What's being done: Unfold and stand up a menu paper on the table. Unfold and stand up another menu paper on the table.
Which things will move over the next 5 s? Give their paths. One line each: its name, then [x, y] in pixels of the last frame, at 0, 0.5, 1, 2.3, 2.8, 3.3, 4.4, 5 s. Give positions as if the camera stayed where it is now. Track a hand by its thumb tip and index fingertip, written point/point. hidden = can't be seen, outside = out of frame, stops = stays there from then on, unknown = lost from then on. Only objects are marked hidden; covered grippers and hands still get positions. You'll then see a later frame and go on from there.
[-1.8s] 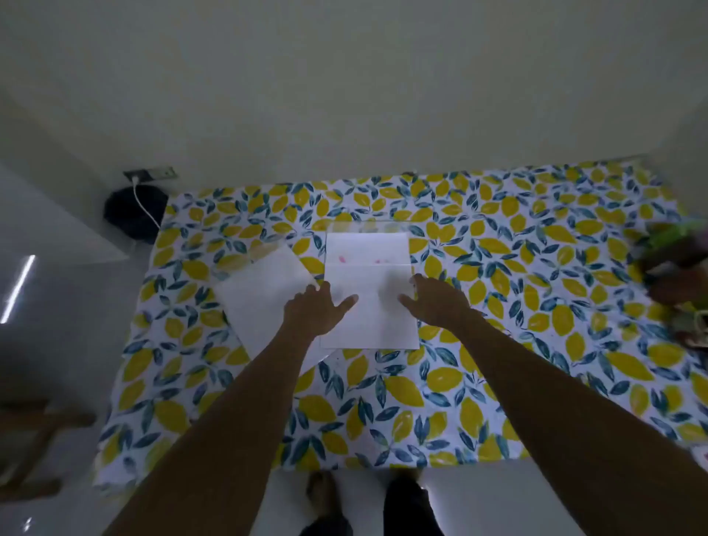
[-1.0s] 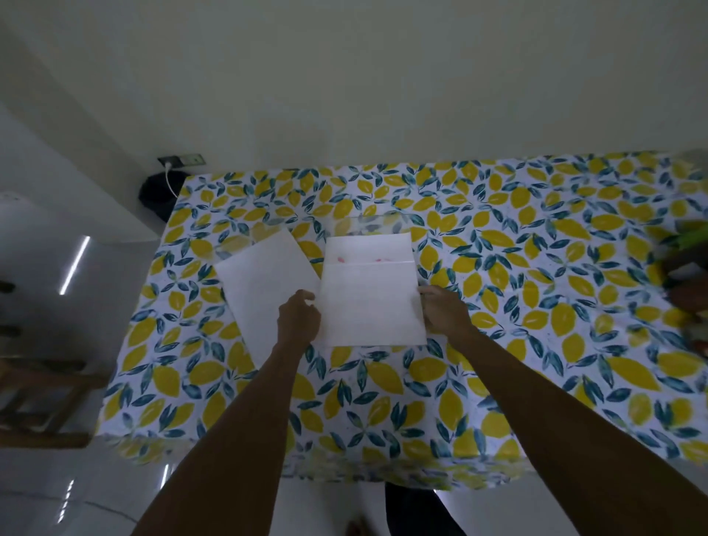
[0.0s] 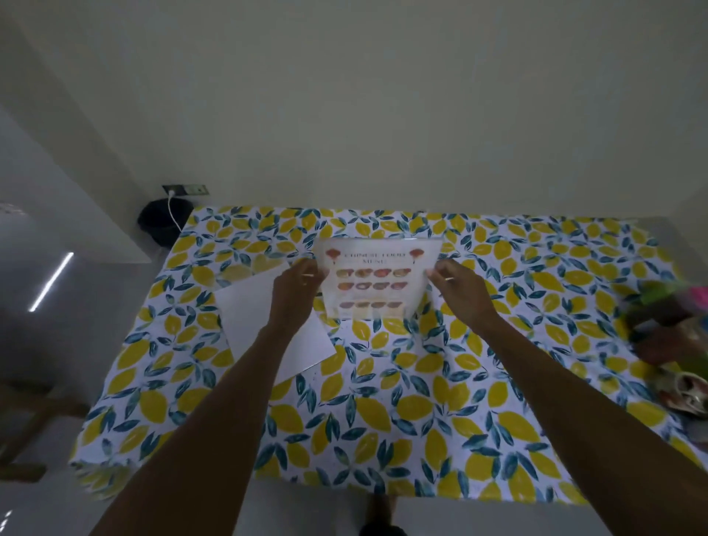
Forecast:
Chinese food menu stand with red lanterns: [374, 279] [373, 259] stops
Thai food menu stand with dish photos: [273, 323] [273, 323] [273, 323] [269, 325] [246, 356] [220, 348] [250, 263] [248, 262]
left hand: [325, 269]/[318, 279] [326, 254]/[322, 255] [316, 273]/[308, 270] [239, 350]/[226, 347] [177, 368]/[186, 369] [147, 357]/[156, 352] [205, 274]/[205, 269] [217, 279]/[205, 266]
right hand: [431, 271]/[435, 279] [424, 266]/[424, 271] [428, 295]/[430, 289] [315, 341]/[325, 331] [299, 371]/[292, 370] [267, 360]/[271, 351] [289, 279]/[294, 274] [289, 281]/[300, 284]

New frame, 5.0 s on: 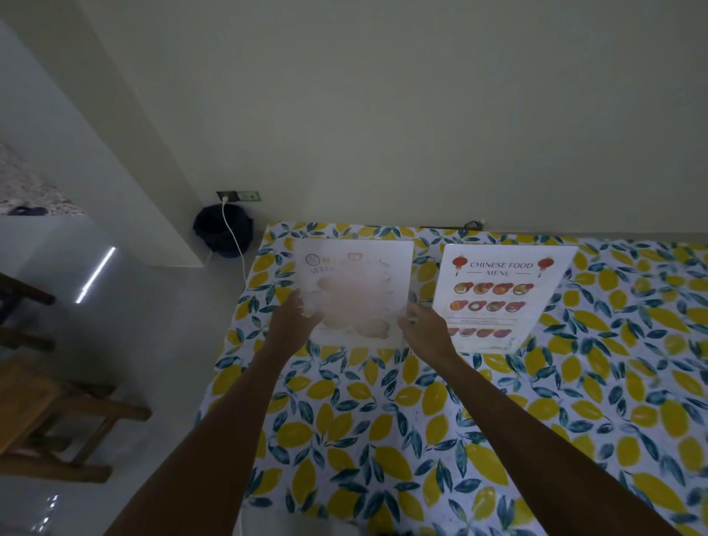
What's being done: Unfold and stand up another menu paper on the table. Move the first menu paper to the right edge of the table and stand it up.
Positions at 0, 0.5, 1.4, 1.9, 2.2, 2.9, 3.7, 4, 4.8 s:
Chinese food menu stand with red lanterns: [494, 300] [494, 300] [489, 299] [553, 294] [670, 284] outside outside outside outside
left hand: [325, 313]/[308, 297] [364, 352]/[337, 323] [447, 314]/[439, 316] [502, 304]/[498, 310] [606, 289]/[597, 292] outside outside outside outside
right hand: [399, 318]/[407, 319] [449, 361]/[456, 341] [541, 325]/[548, 330] [611, 324]/[623, 333] outside outside outside outside outside

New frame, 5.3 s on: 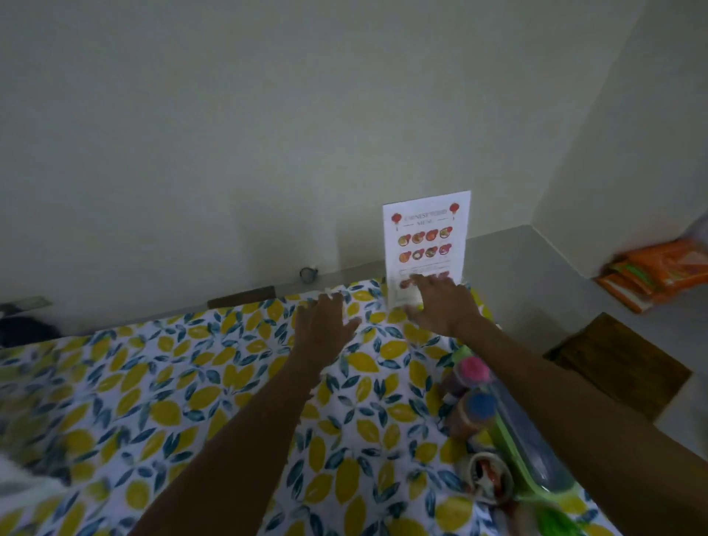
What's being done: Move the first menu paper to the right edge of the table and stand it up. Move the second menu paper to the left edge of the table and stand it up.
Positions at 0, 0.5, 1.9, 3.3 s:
left hand: [359, 316]/[338, 296] [143, 480]/[125, 449] outside outside
right hand: [404, 307]/[414, 281] [189, 462]/[218, 407] [1, 461]/[6, 474] outside

